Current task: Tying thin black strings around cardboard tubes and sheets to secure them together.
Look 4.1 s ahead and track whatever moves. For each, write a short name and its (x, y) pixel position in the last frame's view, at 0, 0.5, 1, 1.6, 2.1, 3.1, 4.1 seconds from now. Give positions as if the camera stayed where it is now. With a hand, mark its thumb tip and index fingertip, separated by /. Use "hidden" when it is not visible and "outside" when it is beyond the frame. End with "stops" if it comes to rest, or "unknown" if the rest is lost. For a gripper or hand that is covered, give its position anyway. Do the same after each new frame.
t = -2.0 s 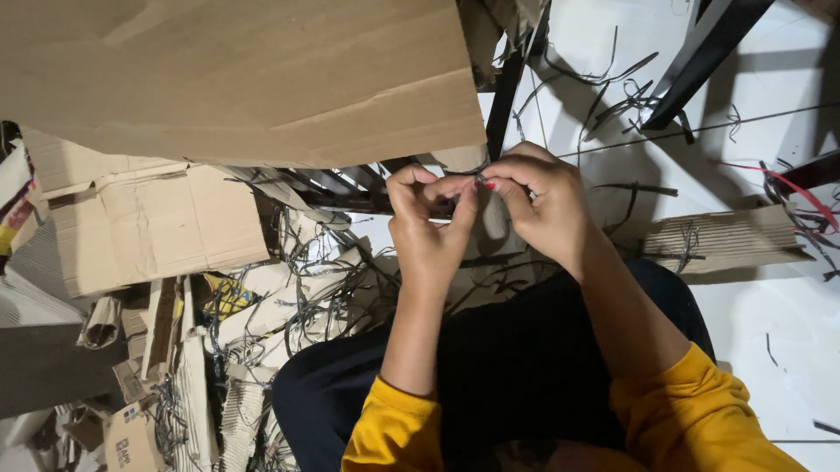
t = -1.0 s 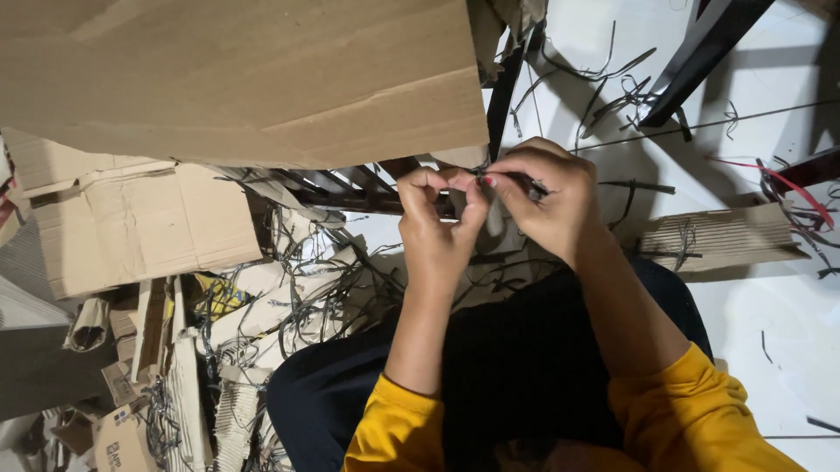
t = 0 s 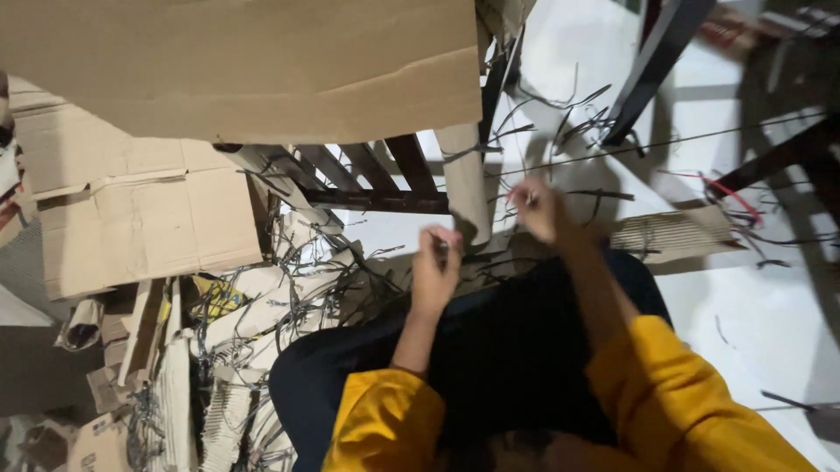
thin black string: hidden hidden hidden hidden (505, 248) (488, 187) (489, 131)
left hand: (454, 242)/(449, 238) (491, 325)/(477, 323) (523, 330)/(504, 319) (513, 340)/(504, 340) (500, 259)/(496, 250) (437, 228)/(440, 226) (438, 227)/(432, 222)
right hand: (514, 195)/(511, 194) (486, 309)/(494, 303) (516, 308)/(523, 304) (548, 250)/(553, 257) (524, 248)/(533, 247) (535, 157)/(533, 158) (517, 107)/(514, 109)

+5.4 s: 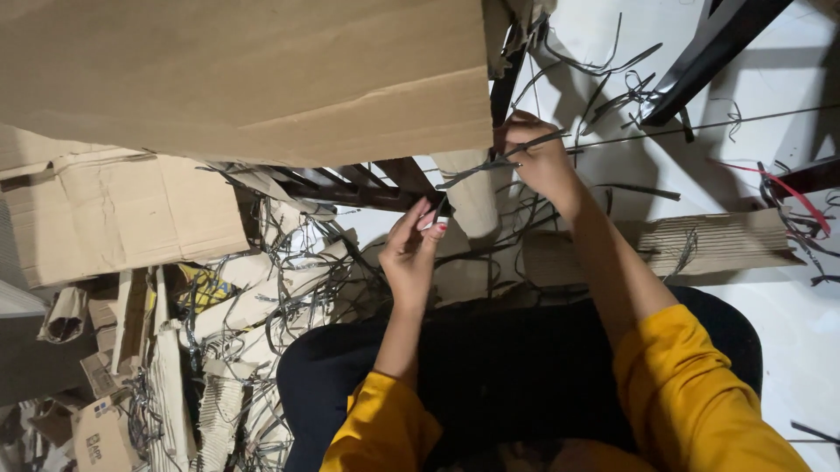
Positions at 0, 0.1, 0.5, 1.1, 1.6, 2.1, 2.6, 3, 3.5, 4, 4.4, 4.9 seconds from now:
thin black string: (442, 206) (444, 206) (446, 209) (488, 239) (483, 235) (476, 233) (472, 231) (475, 226) (477, 217) (486, 215) (484, 218) (490, 225)
left hand: (441, 226)/(422, 201) (441, 220)/(435, 207) (438, 227)/(443, 223) (483, 261)/(483, 251) (479, 242)/(491, 240) (468, 233)/(458, 216) (452, 238)/(447, 225) (475, 233)/(478, 235) (448, 225)/(449, 242) (480, 242)/(477, 249) (483, 233)/(472, 225) (489, 231)/(492, 229)
right hand: (498, 133)/(496, 157) (491, 140)/(486, 165) (505, 158)/(488, 168) (503, 242)/(505, 244) (486, 251)/(480, 245) (482, 244)/(476, 246) (486, 236)/(483, 235) (481, 241)/(478, 236) (505, 202)/(504, 205) (506, 196)/(506, 198) (495, 231)/(495, 227) (490, 235)/(491, 232)

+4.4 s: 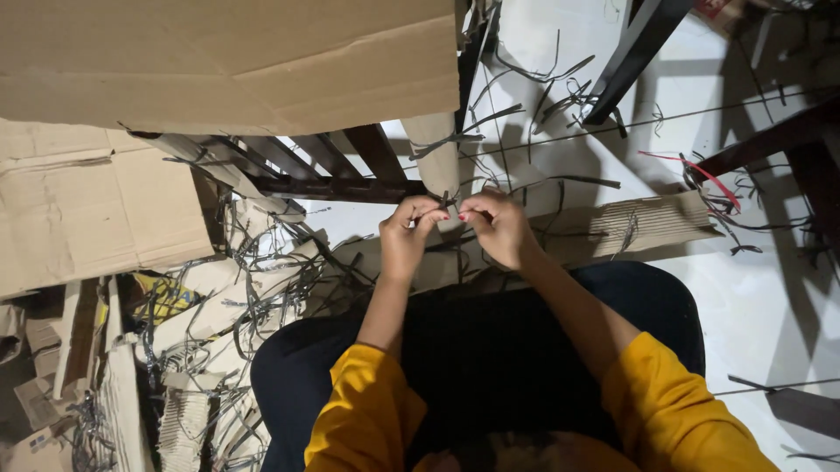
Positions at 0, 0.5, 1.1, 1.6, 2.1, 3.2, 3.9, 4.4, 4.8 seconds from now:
left hand: (449, 212)/(439, 205) (455, 211)/(457, 208) (452, 209)/(455, 208) (447, 205)/(446, 209) (446, 202)/(444, 207) (447, 212)/(416, 195) (442, 211)/(422, 207) (470, 274)/(442, 252) (505, 354)/(484, 335)
right hand: (460, 212)/(460, 209) (455, 215)/(456, 212) (467, 200)/(458, 206) (474, 197)/(461, 198) (457, 207)/(446, 204) (458, 205)/(447, 207) (461, 200)/(454, 202) (510, 216)/(510, 213) (490, 240)/(489, 237)

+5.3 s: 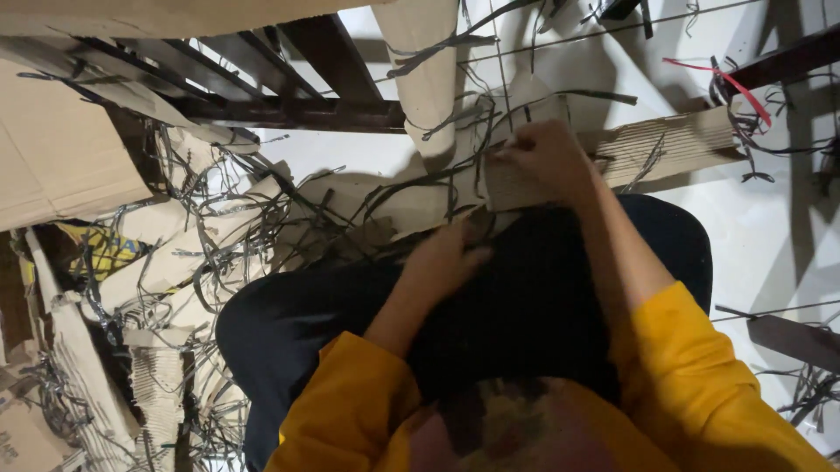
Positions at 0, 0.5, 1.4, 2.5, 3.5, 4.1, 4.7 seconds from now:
thin black string: (480, 170) (471, 166) (463, 190) (449, 183) (442, 171) (445, 182) (436, 167)
left hand: (490, 251)/(472, 233) (424, 178)/(434, 186) (458, 200)/(452, 197) (440, 222)/(435, 201) (420, 193)/(421, 189) (440, 174)/(447, 177) (442, 172)/(443, 165)
right hand: (505, 150)/(516, 157) (520, 161)/(520, 161) (454, 195)/(466, 191) (460, 122)/(460, 121) (454, 130)/(464, 147) (452, 202)/(458, 202) (444, 180)/(439, 172)

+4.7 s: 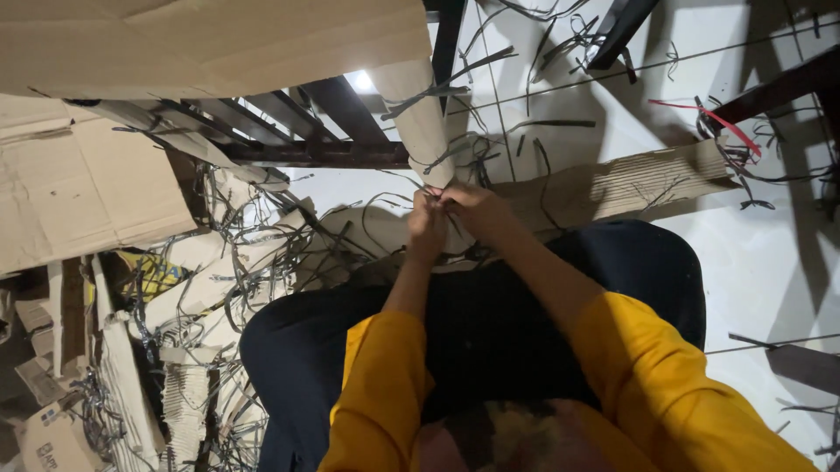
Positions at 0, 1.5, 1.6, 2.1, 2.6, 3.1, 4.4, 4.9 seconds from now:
thin black string: (437, 195) (444, 215) (446, 215) (451, 208) (458, 185) (450, 202) (443, 190) (443, 196)
left hand: (443, 200)/(444, 194) (413, 201)/(422, 197) (416, 205)/(425, 199) (425, 197)/(431, 198) (433, 196)/(440, 203) (455, 200)/(450, 207) (446, 189)/(435, 200) (443, 199)/(432, 195)
right hand: (443, 206)/(439, 199) (457, 237)/(459, 233) (465, 232)/(462, 228) (494, 200)/(491, 197) (483, 155)/(489, 166) (450, 220)/(459, 217) (450, 194)/(449, 201) (457, 191)/(452, 203)

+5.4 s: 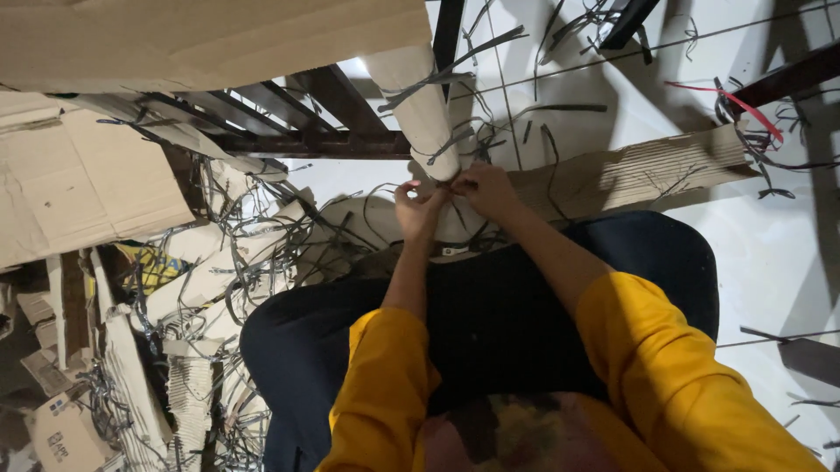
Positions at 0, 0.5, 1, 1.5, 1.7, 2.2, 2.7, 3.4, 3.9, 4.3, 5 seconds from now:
dark wooden chair wrapped in cardboard: (291, 73) (291, 73) (271, 24) (267, 29) (289, 41) outside (289, 6) (321, 51) (370, 63) (370, 51) (384, 66)
thin black string: (434, 77) (434, 77) (448, 89) (450, 107) (449, 138) (396, 152) (320, 194) (296, 195) (248, 181) (217, 144) (225, 146)
thin black string: (433, 157) (433, 157) (440, 156) (439, 173) (438, 192) (397, 194) hidden hidden hidden (282, 176) (291, 182)
left hand: (443, 191)/(417, 185) (424, 190)/(405, 184) (361, 155)/(325, 157) (387, 171)/(321, 163) (386, 181)/(319, 167) (343, 165)/(298, 138) (338, 224)/(328, 196) (331, 207)/(317, 213) (297, 200)/(297, 212) (278, 174)/(275, 189) (437, 248)/(432, 211)
right hand: (458, 182)/(455, 184) (477, 164)/(475, 167) (465, 80)/(456, 50) (458, 124)/(444, 118) (453, 149)/(442, 148) (404, 171)/(404, 176) (346, 190)/(347, 194) (433, 120)/(452, 82) (461, 145)/(452, 121) (464, 181)/(450, 170) (438, 279)/(448, 275)

